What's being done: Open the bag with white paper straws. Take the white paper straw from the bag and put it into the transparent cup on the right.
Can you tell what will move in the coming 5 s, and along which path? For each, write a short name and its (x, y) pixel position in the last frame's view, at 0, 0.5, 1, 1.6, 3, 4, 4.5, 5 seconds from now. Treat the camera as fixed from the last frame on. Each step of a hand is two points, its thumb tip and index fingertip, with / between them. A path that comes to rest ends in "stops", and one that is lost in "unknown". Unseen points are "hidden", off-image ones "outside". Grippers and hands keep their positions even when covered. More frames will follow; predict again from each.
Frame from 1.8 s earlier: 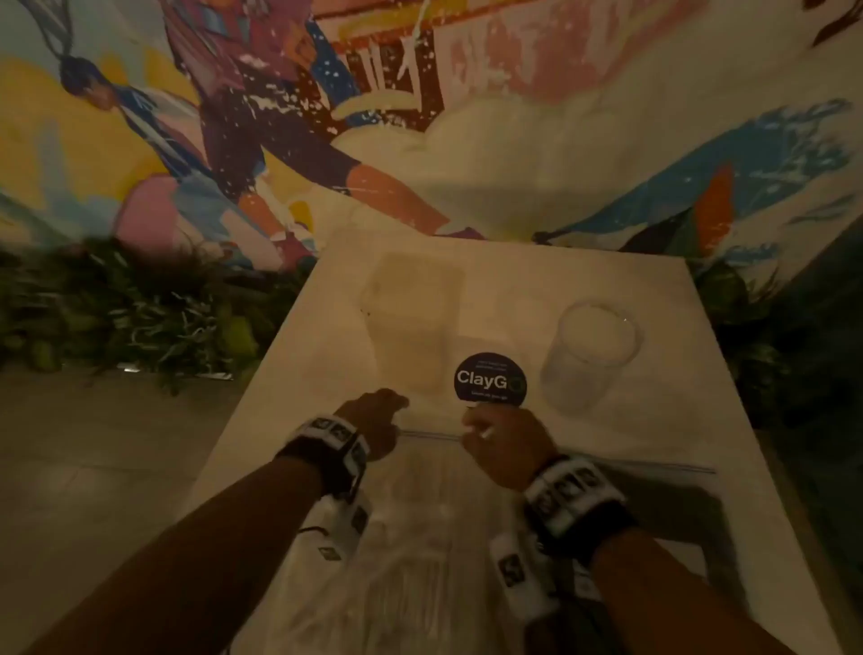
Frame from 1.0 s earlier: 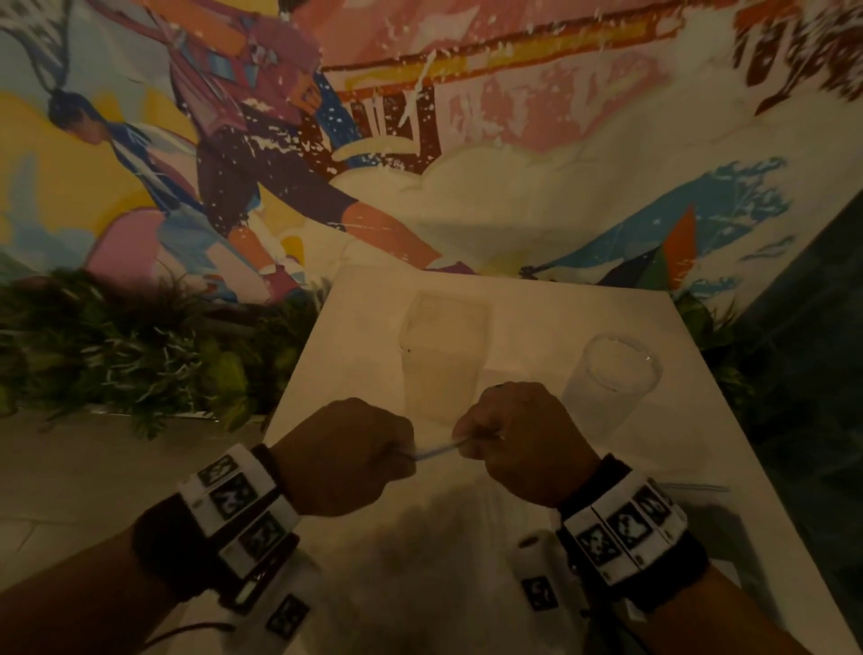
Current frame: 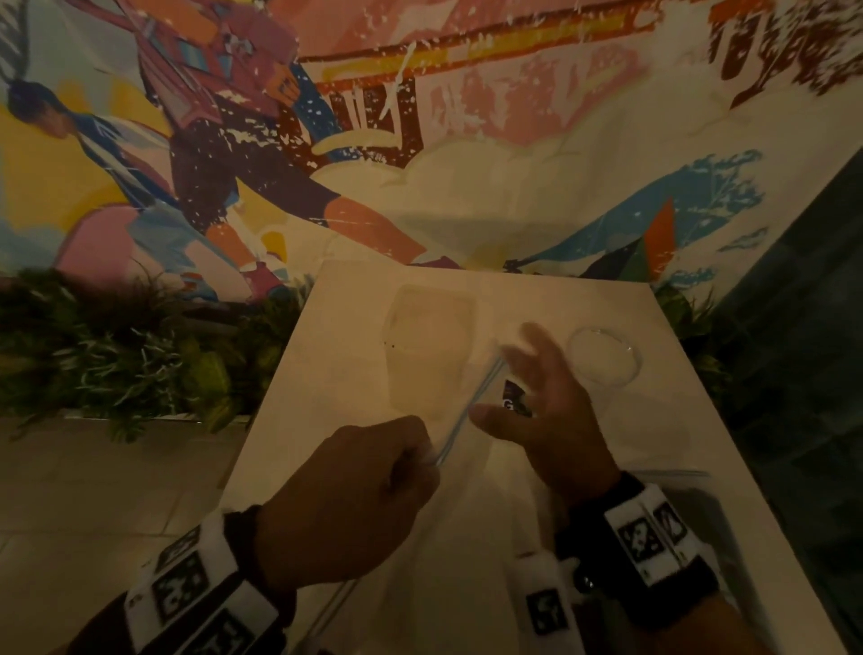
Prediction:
clear zip bag of white paper straws: (438, 533) (438, 534) (444, 523) (436, 523) (429, 499) (423, 485) (444, 453) (403, 441)
left hand: (441, 458)/(418, 475) (429, 421)/(418, 446) (454, 371)/(439, 378) (430, 376)/(438, 401) (394, 406)/(406, 425) (405, 543)/(406, 488) (411, 547)/(372, 428) (418, 526)/(396, 488)
right hand: (466, 412)/(509, 332) (478, 365)/(497, 366) (448, 390)/(449, 409) (446, 390)/(428, 404) (442, 441)/(439, 458) (522, 517)/(514, 479) (468, 545)/(474, 487) (492, 496)/(502, 470)

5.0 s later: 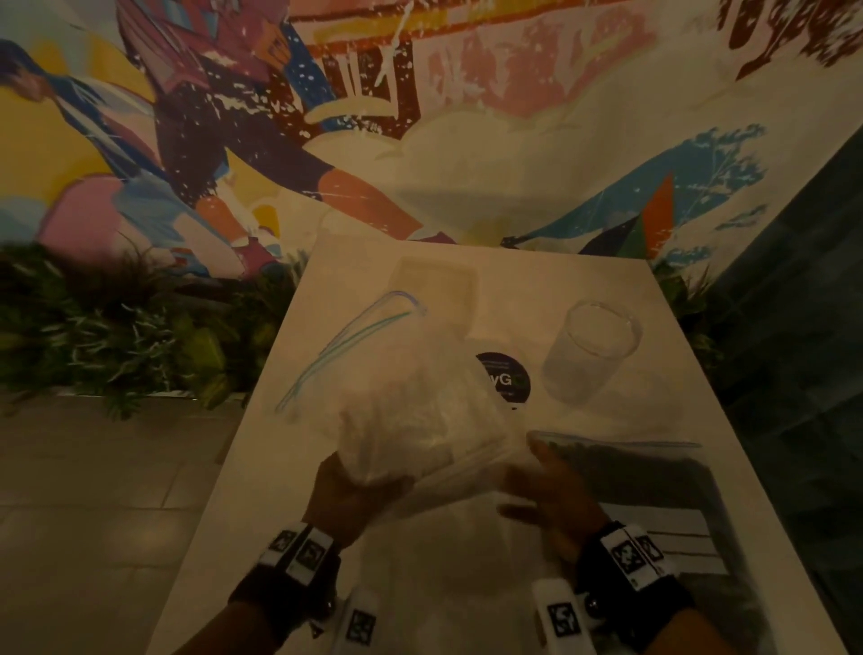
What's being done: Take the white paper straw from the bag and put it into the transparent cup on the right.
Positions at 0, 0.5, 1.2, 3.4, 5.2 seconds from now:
clear zip bag of white paper straws: (405, 412) (394, 399) (408, 421) (445, 475) hidden
left hand: (420, 493)/(398, 457) (404, 479)/(378, 411) (440, 542)/(390, 428) (420, 515)/(396, 496) unknown
right hand: (493, 465)/(501, 441) (479, 478)/(470, 466) (473, 517)/(474, 416) (450, 577)/(480, 534) unknown

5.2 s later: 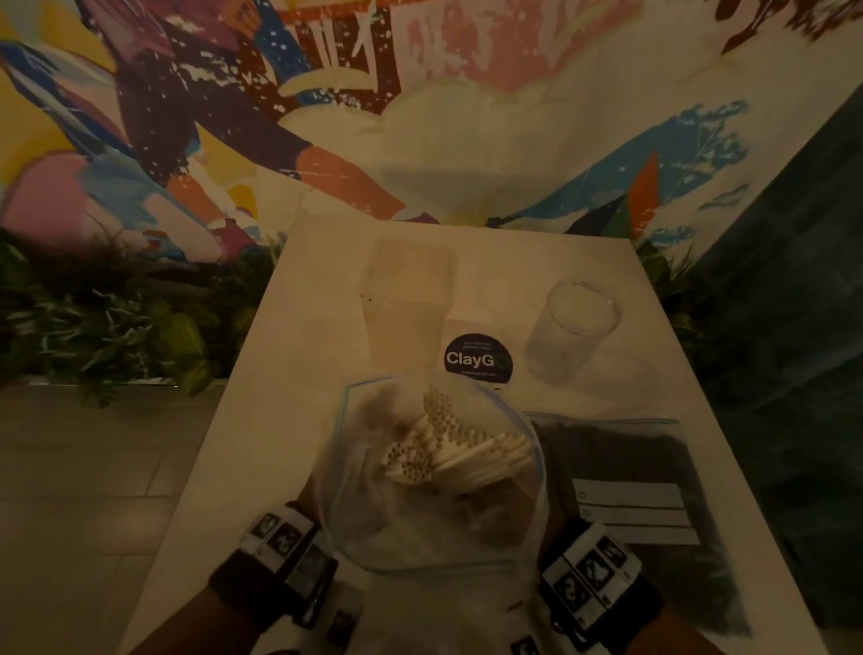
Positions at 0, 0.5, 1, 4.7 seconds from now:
clear zip bag of white paper straws: hidden hidden (383, 452) (417, 439)

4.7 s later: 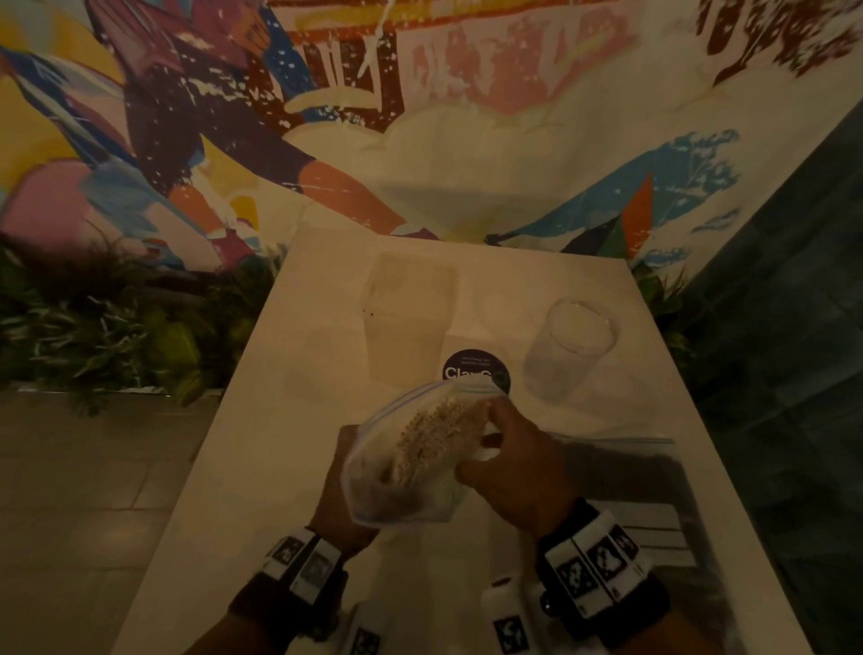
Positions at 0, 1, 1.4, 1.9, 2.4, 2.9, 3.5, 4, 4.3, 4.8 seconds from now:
clear zip bag of white paper straws: (415, 455) (413, 451) (406, 457) (404, 468) (405, 473) (404, 461) (397, 453) (393, 456) (386, 463) hidden
left hand: (418, 512)/(380, 441) (370, 438)/(369, 442) (360, 438)/(345, 451) unknown
right hand: (447, 460)/(459, 402) (427, 455)/(437, 385) (436, 452)/(433, 394) (424, 454)/(424, 404) unknown

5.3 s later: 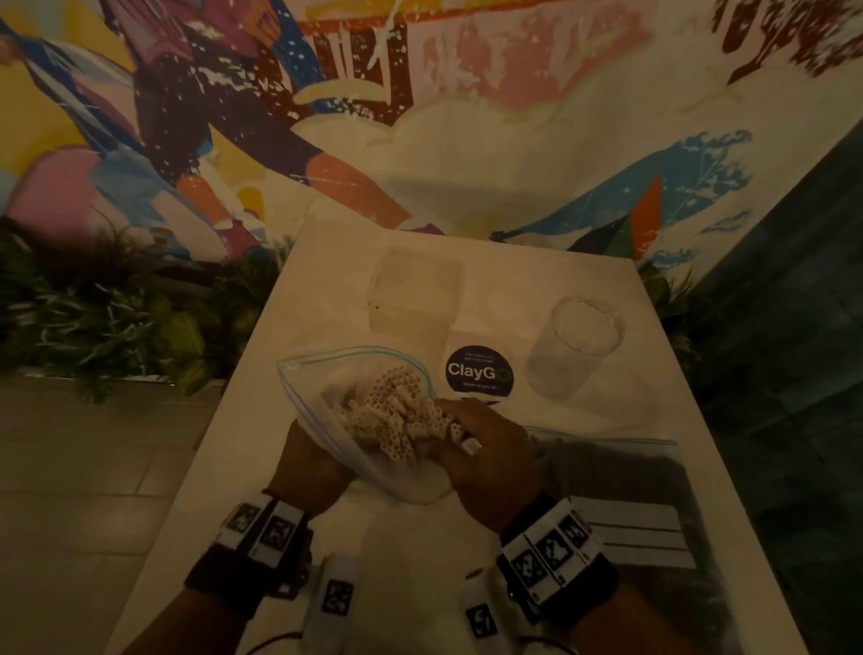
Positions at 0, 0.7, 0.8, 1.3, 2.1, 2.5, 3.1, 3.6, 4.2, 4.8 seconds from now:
bunch of white paper straws: (452, 429) (464, 446) (472, 447) (513, 419) (686, 269) (625, 303) (574, 334) (585, 332) stops
bunch of white paper straws: hidden hidden hidden hidden hidden hidden hidden hidden (445, 436) (458, 450)
right hand: (423, 441)/(424, 404) (442, 455)/(450, 454) (448, 451)/(455, 453) (475, 418)/(488, 423) (697, 218)/(693, 215) (598, 281)/(603, 273) (604, 289)/(614, 279) (439, 456)/(435, 406) (418, 447)/(426, 425) (433, 448)/(437, 435)

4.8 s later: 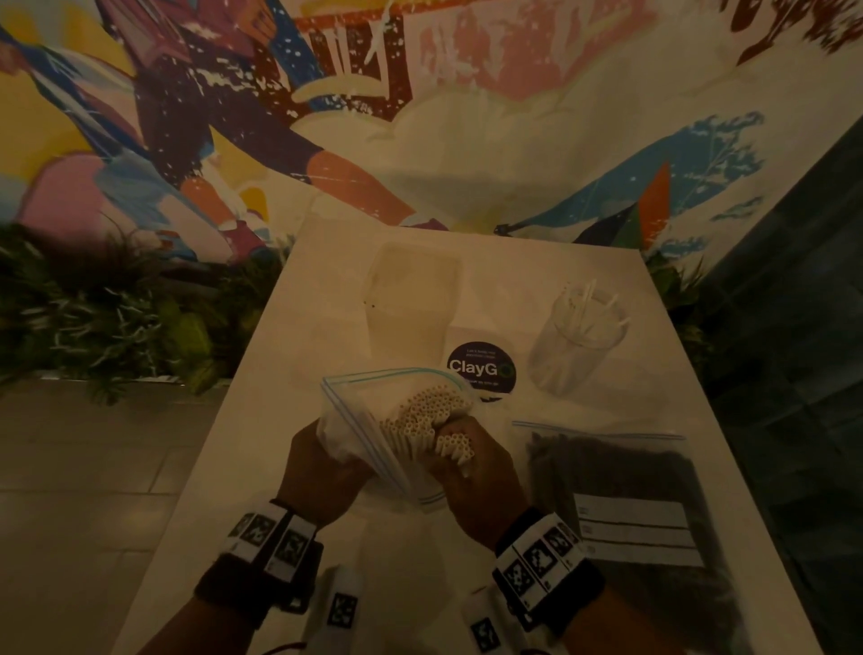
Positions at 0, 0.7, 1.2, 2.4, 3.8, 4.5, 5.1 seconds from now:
clear zip bag of white paper straws: (391, 432) (396, 439) (398, 437) (405, 440) (407, 440) (405, 440) (389, 433)
bunch of white paper straws: (454, 448) (466, 462) (487, 452) (680, 262) (580, 317) (583, 327) (583, 327)
left hand: (381, 467)/(368, 424) (381, 463)/(369, 430) (383, 464)/(372, 431) (378, 471)/(371, 428) (385, 473)/(377, 432) (387, 474)/(382, 405) (407, 504)/(390, 428)
right hand: (428, 448)/(434, 433) (431, 453)/(423, 428) (448, 443)/(460, 458) (720, 186)/(676, 214) (595, 266)/(599, 262) (498, 404)/(489, 388) (417, 462)/(437, 432)

